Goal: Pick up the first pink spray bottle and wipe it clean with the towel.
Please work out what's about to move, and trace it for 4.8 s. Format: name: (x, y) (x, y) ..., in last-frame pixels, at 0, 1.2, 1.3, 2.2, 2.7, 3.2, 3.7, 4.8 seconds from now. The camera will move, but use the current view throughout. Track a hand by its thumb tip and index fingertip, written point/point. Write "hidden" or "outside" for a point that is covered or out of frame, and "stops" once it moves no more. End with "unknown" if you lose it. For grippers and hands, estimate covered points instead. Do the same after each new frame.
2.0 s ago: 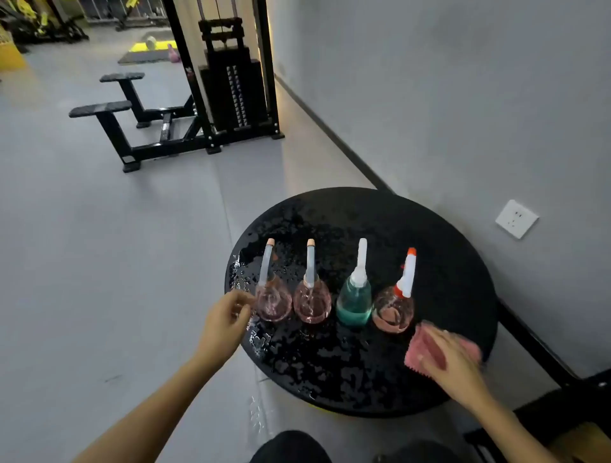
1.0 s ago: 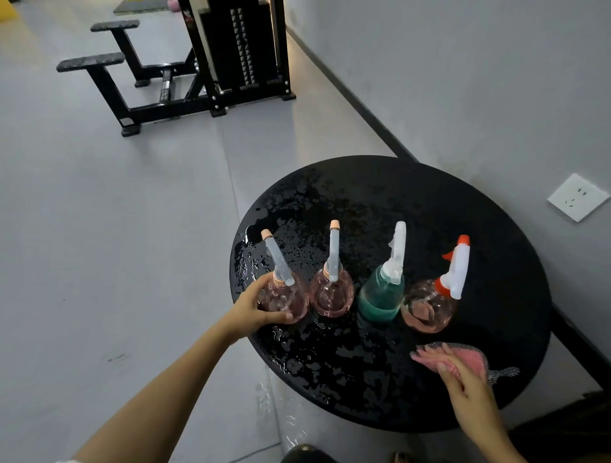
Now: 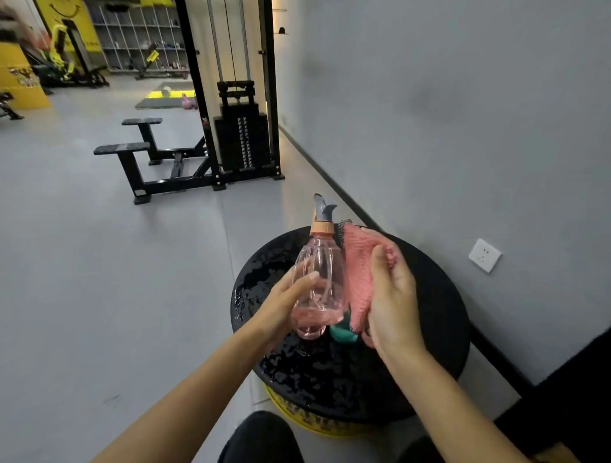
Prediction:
pink spray bottle: (320, 278) (346, 295) (349, 306) (342, 290) (350, 290) (343, 290) (348, 292) (352, 300)
pink towel: (365, 275) (344, 316) (351, 300) (342, 325) (348, 327) stops
left hand: (319, 277)/(327, 262) (332, 279)/(366, 279) (337, 281)/(371, 277) (322, 272)/(361, 276) (323, 272)/(359, 279) (317, 271)/(361, 283) (322, 272)/(365, 282) (329, 278)/(372, 286)
right hand: (377, 238)/(357, 231) (344, 329)/(355, 270) (352, 297)/(361, 245) (336, 338)/(336, 279) (340, 337)/(338, 281) (340, 341)/(342, 282) (340, 344)/(338, 285) (341, 338)/(343, 279)

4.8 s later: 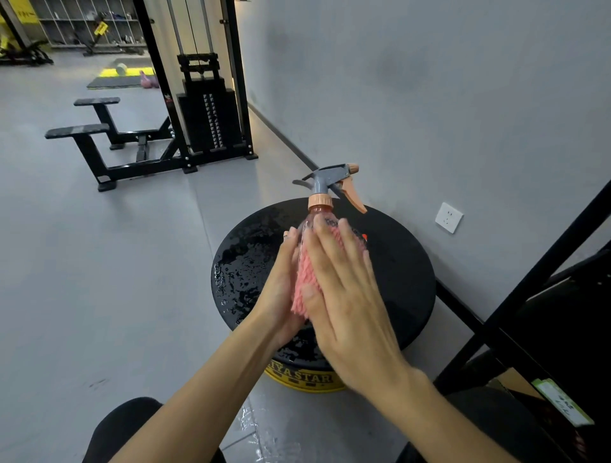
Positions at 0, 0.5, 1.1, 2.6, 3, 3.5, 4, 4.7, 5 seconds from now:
pink spray bottle: (322, 250) (324, 253) (338, 266) (338, 277) (335, 272) (341, 273) (338, 275) stops
pink towel: (317, 270) (322, 273) (348, 165) (347, 193) (343, 194) (345, 196) (340, 201) (337, 195) (334, 200)
left hand: (299, 230)/(339, 235) (305, 233)/(345, 244) (311, 236)/(351, 250) (311, 251)/(358, 266) (307, 251)/(356, 264) (337, 271)/(365, 268) (334, 269)/(359, 266) (343, 273)/(363, 269) (341, 278)/(360, 267)
right hand: (310, 277)/(310, 225) (311, 278)/(318, 225) (316, 180)/(316, 158) (305, 218)/(306, 176) (313, 207)/(322, 164) (326, 202)/(336, 158) (317, 227)/(326, 169) (311, 207)/(314, 165) (312, 214)/(314, 172)

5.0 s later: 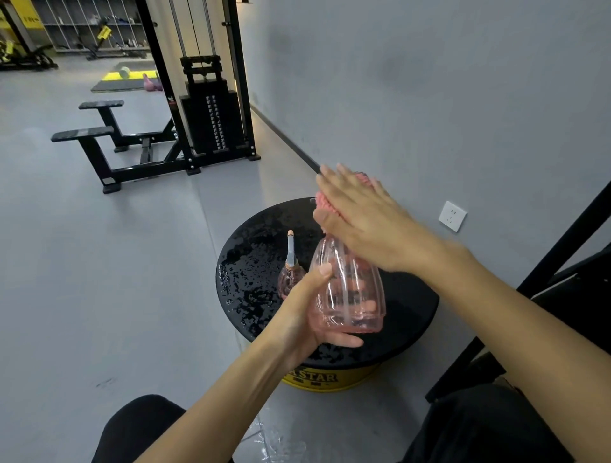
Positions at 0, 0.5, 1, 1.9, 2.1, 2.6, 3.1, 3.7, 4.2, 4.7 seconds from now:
pink spray bottle: (346, 275) (348, 279) (313, 255) (328, 252) (317, 249) (322, 253) (320, 253) (312, 249) (315, 251) (318, 253)
pink towel: (339, 198) (342, 198) (334, 242) (339, 243) (324, 266) (326, 257) (321, 261) (312, 281) stops
left hand: (347, 274)/(365, 264) (343, 276)/(365, 271) (305, 241)/(338, 264) (311, 241)/(348, 252) (302, 235)/(339, 249) (304, 238)/(342, 246) (305, 240)/(343, 246) (294, 235)/(333, 240) (297, 239)/(333, 240) (293, 244)/(330, 245)
right hand: (318, 211)/(318, 171) (322, 207)/(323, 170) (328, 257)/(311, 212) (335, 231)/(330, 189) (322, 266)/(317, 212) (321, 255)/(320, 206) (316, 260)/(314, 208) (309, 283)/(302, 228) (311, 284)/(305, 231) (316, 287)/(307, 230)

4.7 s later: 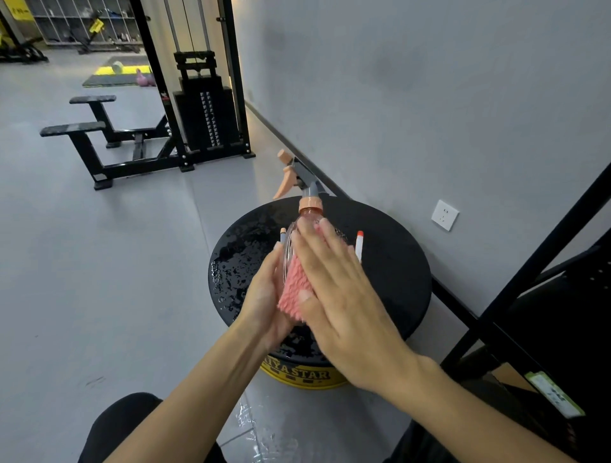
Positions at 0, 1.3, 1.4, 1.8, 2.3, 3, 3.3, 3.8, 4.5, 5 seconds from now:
pink spray bottle: (308, 250) (320, 270) (315, 268) (321, 272) (321, 272) (341, 287) (334, 289) (344, 291) stops
pink towel: (304, 281) (317, 251) (309, 262) (315, 249) (316, 251) (321, 189) (312, 227) (314, 226) (313, 233) (324, 224)
left hand: (284, 241)/(321, 242) (300, 250)/(336, 254) (294, 247)/(328, 242) (304, 253)/(337, 255) (306, 250)/(340, 250) (313, 260)/(349, 271) (311, 257)/(338, 258) (311, 262)/(350, 268) (309, 263)/(347, 267) (306, 266)/(347, 273)
right hand: (305, 284)/(297, 227) (316, 237)/(310, 190) (310, 251)/(305, 201) (315, 236)/(314, 184) (304, 245)/(312, 199) (307, 192)/(312, 158) (287, 234)/(303, 176) (300, 213)/(309, 166) (298, 216)/(303, 170) (314, 211)/(332, 165)

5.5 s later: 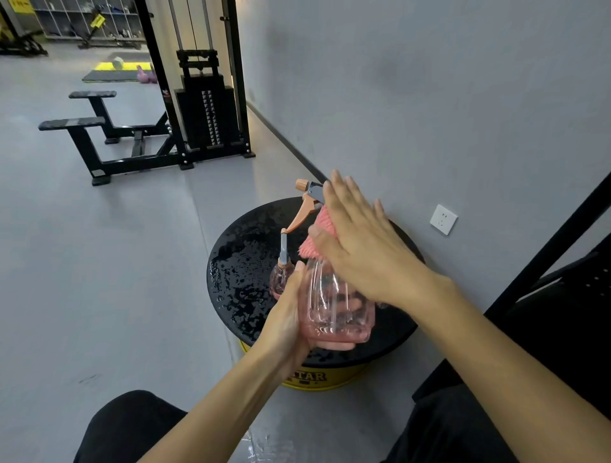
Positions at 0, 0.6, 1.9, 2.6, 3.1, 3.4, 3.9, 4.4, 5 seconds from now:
pink spray bottle: (336, 283) (322, 277) (314, 260) (309, 266) (307, 262) (313, 275) (310, 279) (300, 281) (254, 248)
pink towel: (325, 234) (316, 265) (315, 286) (314, 287) (311, 291) (323, 285) (321, 291) (310, 284) (275, 308)
left hand: (304, 261)/(344, 269) (299, 257)/(331, 256) (294, 246)/(330, 242) (289, 245)/(333, 249) (287, 241)/(328, 248) (296, 252)/(337, 262) (293, 252)/(333, 261) (282, 256)/(321, 265) (259, 251)/(266, 246)
right hand: (313, 224)/(327, 178) (313, 254)/(314, 202) (311, 261)/(315, 206) (303, 265)/(313, 209) (301, 267)/(319, 210) (311, 239)/(330, 192) (307, 244)/(321, 198) (296, 235)/(314, 196) (266, 296)/(282, 246)

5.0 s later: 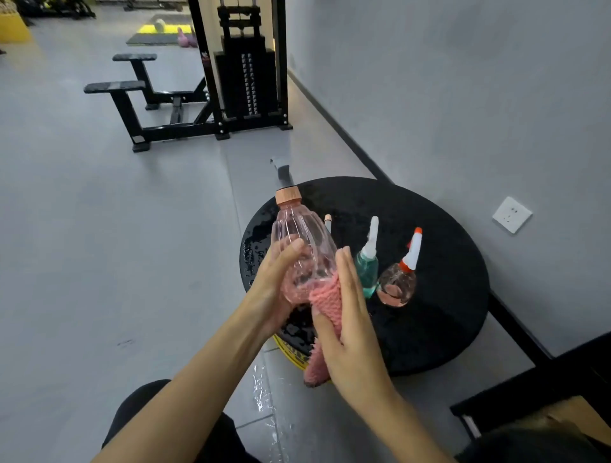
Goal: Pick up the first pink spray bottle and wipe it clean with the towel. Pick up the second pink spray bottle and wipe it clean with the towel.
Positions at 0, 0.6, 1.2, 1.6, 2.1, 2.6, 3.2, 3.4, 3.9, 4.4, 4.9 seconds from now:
pink spray bottle: (303, 243) (278, 255) (271, 264) stops
pink spray bottle: (328, 225) (328, 225) (328, 225) (328, 225) (332, 255) (332, 260) (349, 239) (365, 233) (376, 252) (402, 269) (405, 268)
pink towel: (326, 323) (327, 328) (334, 318) (349, 315) (373, 316) (374, 313) (405, 265) (408, 225) (374, 244) (403, 276) (391, 294)
left hand: (314, 255)/(315, 240) (289, 268)/(276, 247) (281, 283)/(271, 252) (296, 286)/(293, 271) (333, 291)/(319, 252) (334, 293)/(322, 267) (344, 266)/(344, 248) (358, 248)/(363, 228) (336, 221)/(386, 231) (343, 227)/(398, 234) (351, 227)/(404, 235)
right hand: (313, 304)/(338, 246) (340, 304)/(331, 286) (333, 304)/(333, 289) (358, 300)/(347, 282) (391, 303)/(370, 288) (387, 302)/(370, 287) (402, 256)/(408, 223) (396, 218)/(407, 175) (378, 258)/(380, 200) (402, 283)/(424, 199) (383, 270)/(416, 185)

